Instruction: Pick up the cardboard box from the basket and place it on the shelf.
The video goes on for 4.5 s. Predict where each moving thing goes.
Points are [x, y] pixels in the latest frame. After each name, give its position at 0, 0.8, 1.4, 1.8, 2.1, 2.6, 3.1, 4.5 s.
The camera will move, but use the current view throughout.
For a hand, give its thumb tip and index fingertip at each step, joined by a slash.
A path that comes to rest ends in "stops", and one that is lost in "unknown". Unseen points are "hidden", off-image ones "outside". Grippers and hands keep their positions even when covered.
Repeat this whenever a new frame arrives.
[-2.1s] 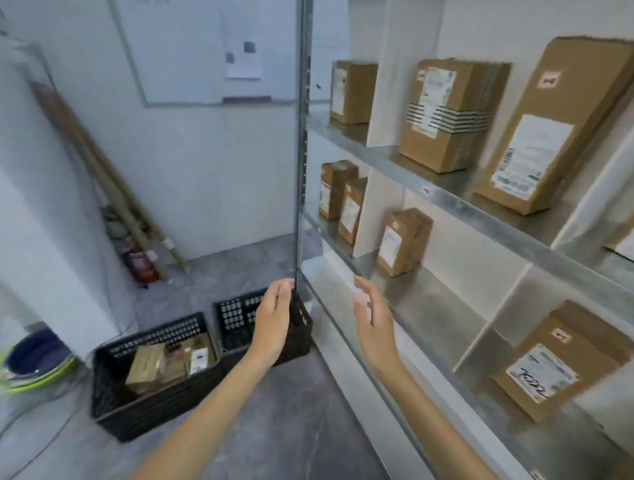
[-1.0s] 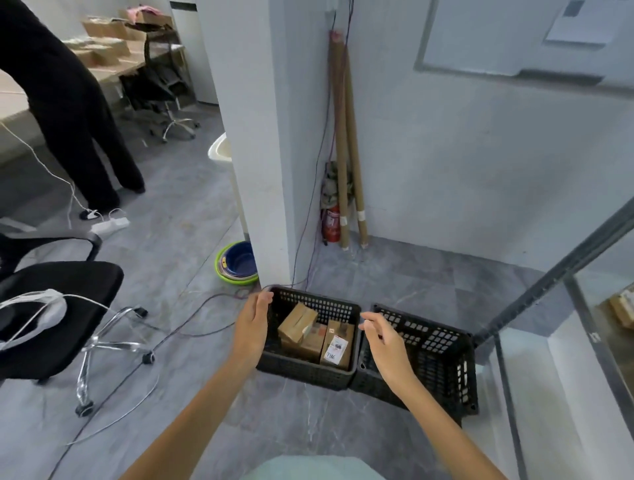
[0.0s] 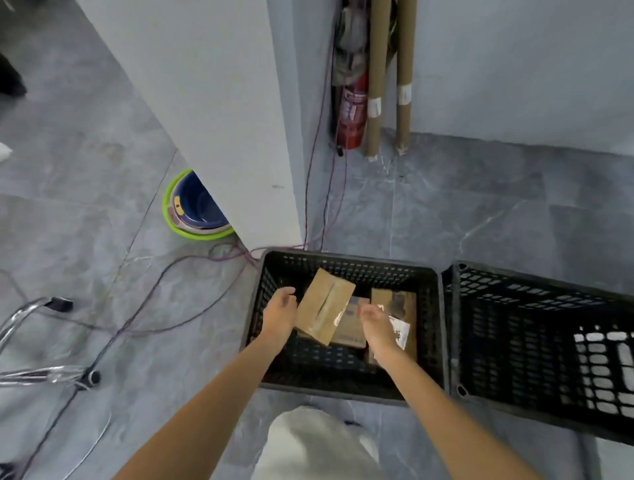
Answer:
long taped cardboard box: [324, 307] [374, 276] hidden hidden hidden hidden hidden hidden
left hand: [291, 297]/[293, 290] [348, 311]/[344, 302] unknown
right hand: [362, 310]/[353, 311] [400, 290]/[408, 269] unknown

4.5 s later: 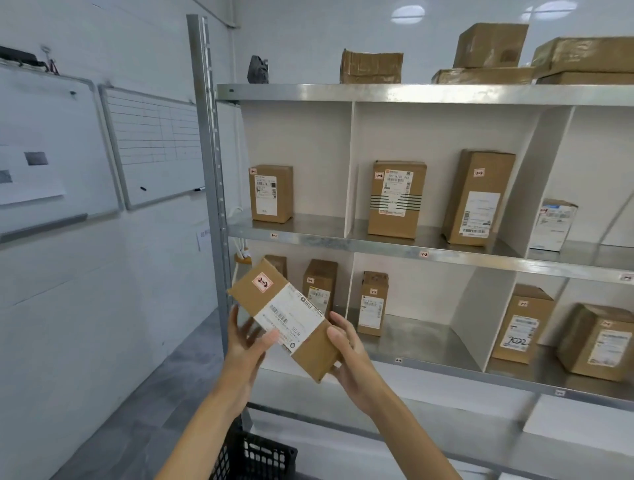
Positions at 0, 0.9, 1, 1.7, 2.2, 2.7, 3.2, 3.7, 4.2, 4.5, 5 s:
long taped cardboard box: [287, 319] [402, 337] [416, 333] [442, 327] [426, 333] [421, 348] [420, 340] [420, 336] stops
left hand: [282, 334]/[249, 298] [383, 355]/[359, 326] [396, 343]/[376, 325] [421, 311]/[418, 310] [407, 320]/[409, 317] [407, 335]/[401, 332] [406, 328]/[399, 324] [406, 322]/[402, 321] [405, 308]/[391, 304] [403, 321]/[399, 319] [341, 342]/[336, 336]
right hand: [322, 333]/[326, 315] [452, 334]/[464, 322] [469, 329]/[478, 319] [485, 326]/[486, 311] [456, 334]/[458, 319] [449, 348]/[453, 336] [447, 335]/[449, 323] [445, 334]/[449, 323] [457, 334]/[455, 317] [448, 338]/[444, 330] [384, 350]/[379, 345]

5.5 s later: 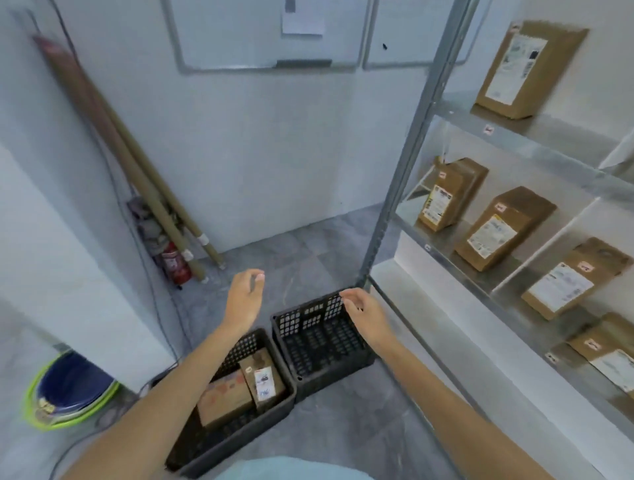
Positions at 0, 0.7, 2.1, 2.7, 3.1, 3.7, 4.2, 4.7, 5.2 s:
cardboard box with red and blue print: [224, 398] [224, 398] [219, 383] [223, 274] [256, 188] [319, 170] [381, 197] [409, 216] [430, 228]
left hand: [261, 274]/[264, 274] [172, 344]/[179, 348] [196, 410]/[193, 405] [185, 304]/[178, 293] [212, 221]/[200, 205] [249, 131]/[274, 173] [319, 200]/[331, 184] [348, 189]/[358, 203] [361, 182]/[370, 198]
right hand: [345, 301]/[340, 298] [251, 341]/[245, 343] [247, 382]/[245, 378] [264, 251]/[257, 267] [309, 169]/[298, 195] [394, 149]/[378, 172] [442, 181]/[441, 200] [469, 211]/[475, 218] [501, 227]/[491, 229]

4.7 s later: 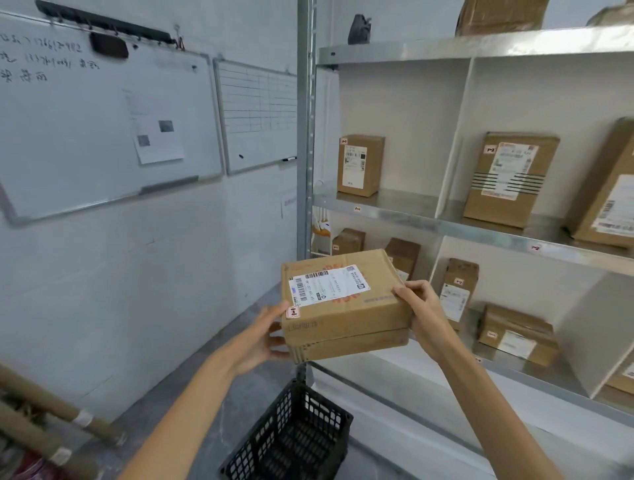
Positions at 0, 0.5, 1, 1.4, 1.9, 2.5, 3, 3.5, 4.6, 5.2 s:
cardboard box with red and blue print: [346, 304] [368, 310] [341, 280] [361, 259] [378, 250] [396, 177] [397, 170] [406, 170] [414, 164] [416, 167]
left hand: [292, 306]/[295, 309] [304, 298]/[309, 303] [342, 300]/[332, 292] [347, 277]/[341, 266] [356, 260]/[352, 246] [377, 187]/[373, 177] [379, 181]/[377, 172] [387, 182]/[384, 172] [393, 175]/[379, 157] [341, 179]/[340, 168]
right hand: [390, 284]/[394, 286] [418, 290]/[407, 290] [383, 292]/[397, 286] [386, 287]/[407, 266] [403, 287]/[416, 263] [416, 207]/[438, 162] [403, 193]/[429, 158] [406, 193]/[434, 165] [403, 195]/[427, 169] [370, 188]/[374, 175]

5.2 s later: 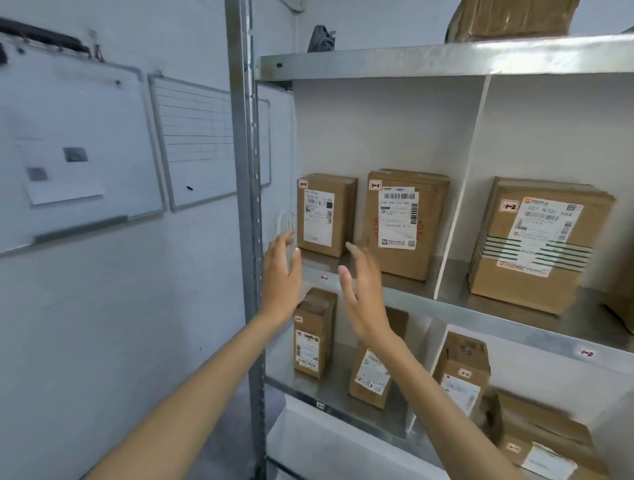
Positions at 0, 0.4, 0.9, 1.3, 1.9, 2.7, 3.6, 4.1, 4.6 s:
cardboard box labeled 7786: hidden outside outside outside outside outside outside outside [93, 414]
left hand: [296, 247]/[295, 229] [170, 383]/[168, 356] outside outside outside outside outside outside outside
right hand: [341, 265]/[346, 242] [272, 359]/[254, 349] outside outside outside outside outside outside [173, 447]/[171, 400]

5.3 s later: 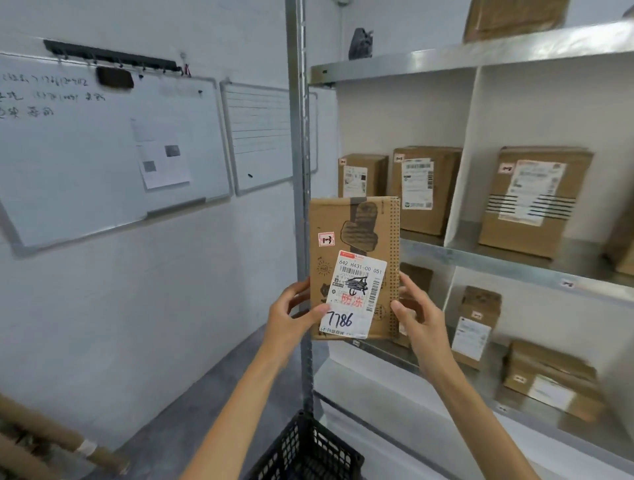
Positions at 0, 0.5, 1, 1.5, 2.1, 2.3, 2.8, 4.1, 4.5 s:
cardboard box labeled 7786: [355, 268] [473, 307] outside outside hidden hidden outside outside outside
left hand: [330, 303]/[313, 279] [442, 349]/[427, 314] outside outside outside outside outside outside outside
right hand: [392, 299]/[398, 270] [540, 367]/[558, 326] outside unknown

